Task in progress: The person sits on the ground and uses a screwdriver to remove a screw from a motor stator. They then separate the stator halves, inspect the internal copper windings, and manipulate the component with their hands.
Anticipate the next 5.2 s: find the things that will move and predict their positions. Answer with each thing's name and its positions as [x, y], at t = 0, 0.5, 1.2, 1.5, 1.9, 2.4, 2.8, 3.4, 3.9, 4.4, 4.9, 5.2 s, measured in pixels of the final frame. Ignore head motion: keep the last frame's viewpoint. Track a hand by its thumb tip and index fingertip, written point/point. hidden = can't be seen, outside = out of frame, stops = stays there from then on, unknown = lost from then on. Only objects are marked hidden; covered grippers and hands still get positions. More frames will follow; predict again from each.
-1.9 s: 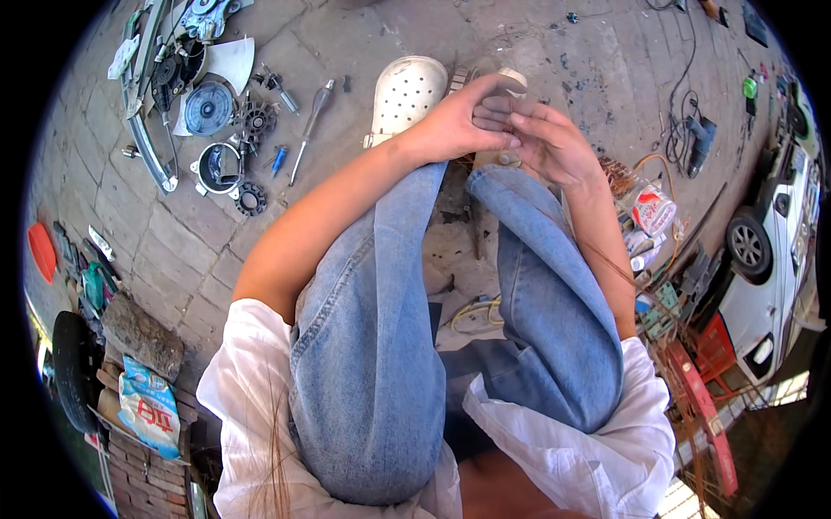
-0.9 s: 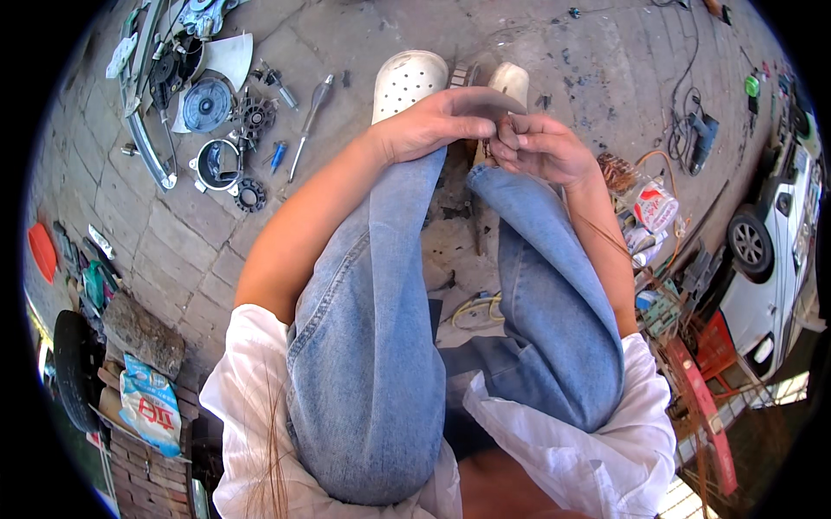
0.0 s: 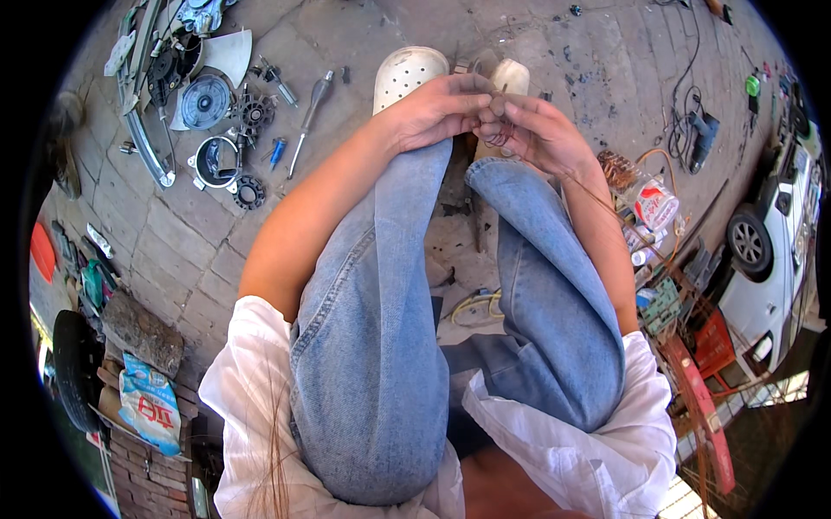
round metal motor armature: [475, 66] [475, 66] [475, 66] [475, 66] [475, 66] [475, 66] [475, 66] [463, 86] [464, 79] [463, 83] [461, 60] [461, 60]
thin copper wire coil: [496, 121] [498, 107] [492, 101] [493, 97] [498, 84] [525, 82] [488, 73] [478, 136] [523, 61] [543, 68] [606, 73] [575, 82]
left hand: [488, 99]/[500, 94] [483, 113]/[499, 99] [479, 112]/[493, 103] [477, 114]/[499, 96] [477, 107]/[498, 93] [508, 124]/[513, 107] [471, 113]/[483, 94] [445, 69]/[462, 55] [463, 64]/[474, 47] [502, 50]/[498, 43] [424, 27]/[432, 24] [499, 51]/[508, 47]
right hand: [516, 105]/[488, 107] [523, 87]/[502, 85] [516, 84]/[495, 82] [516, 83]/[496, 81] [525, 81]/[495, 68] [547, 79]/[534, 69] [495, 93]/[489, 76] [472, 132]/[471, 147] [548, 50]/[535, 51] [571, 63]/[555, 65] [643, 78]/[634, 70] [612, 76]/[594, 71]

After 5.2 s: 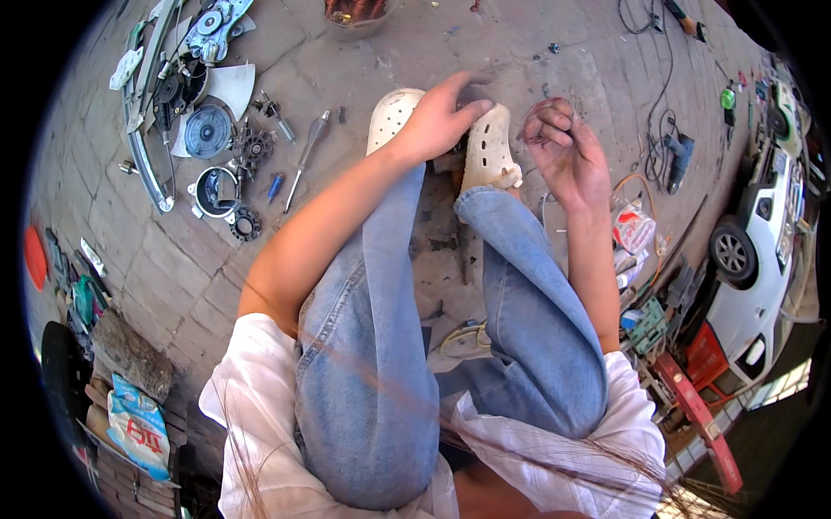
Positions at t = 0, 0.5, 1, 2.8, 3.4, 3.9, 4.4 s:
thin copper wire coil: [548, 122] [525, 128] [515, 104] [505, 129] [487, 133] stops
left hand: [480, 95]/[488, 90] [492, 136]/[496, 136] [484, 154]/[479, 150] [497, 165]/[508, 126] [494, 154]/[499, 135] [489, 148]/[491, 129] [485, 149]/[481, 125]
right hand: [581, 113]/[565, 110] [554, 125]/[537, 111] [519, 117]/[510, 104] [516, 135]/[495, 130] [482, 135]/[465, 128] stops

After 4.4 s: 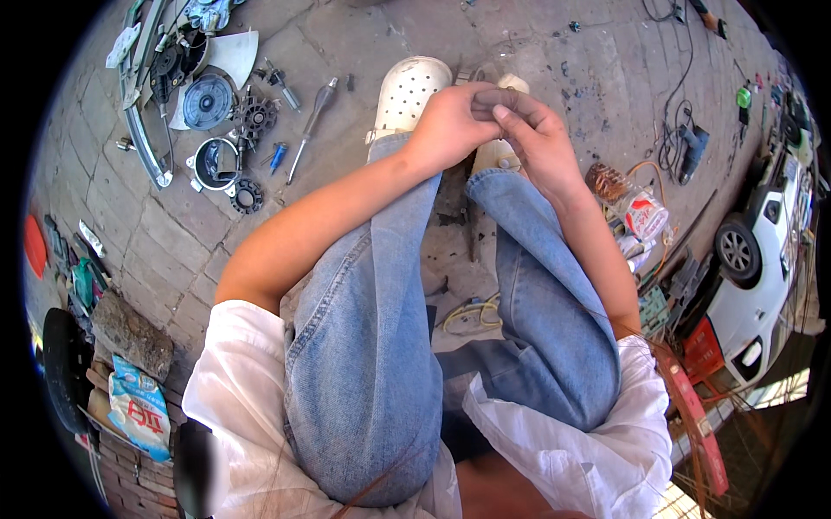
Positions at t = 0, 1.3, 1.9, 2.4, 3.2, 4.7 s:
round metal motor armature: [470, 75] [470, 75] [470, 75] [462, 92] [469, 82] [477, 97]
thin copper wire coil: [501, 108] [509, 128] [504, 135] hidden hidden hidden
left hand: [505, 123]/[501, 98] [506, 158]/[507, 131] [500, 155]/[499, 131] [434, 95]/[436, 87] [446, 99]/[449, 70] unknown
right hand: [500, 108]/[482, 100] [529, 94]/[508, 96] [537, 102]/[515, 107] [461, 105]/[485, 110] [495, 87]/[503, 92] [577, 85]/[570, 71]

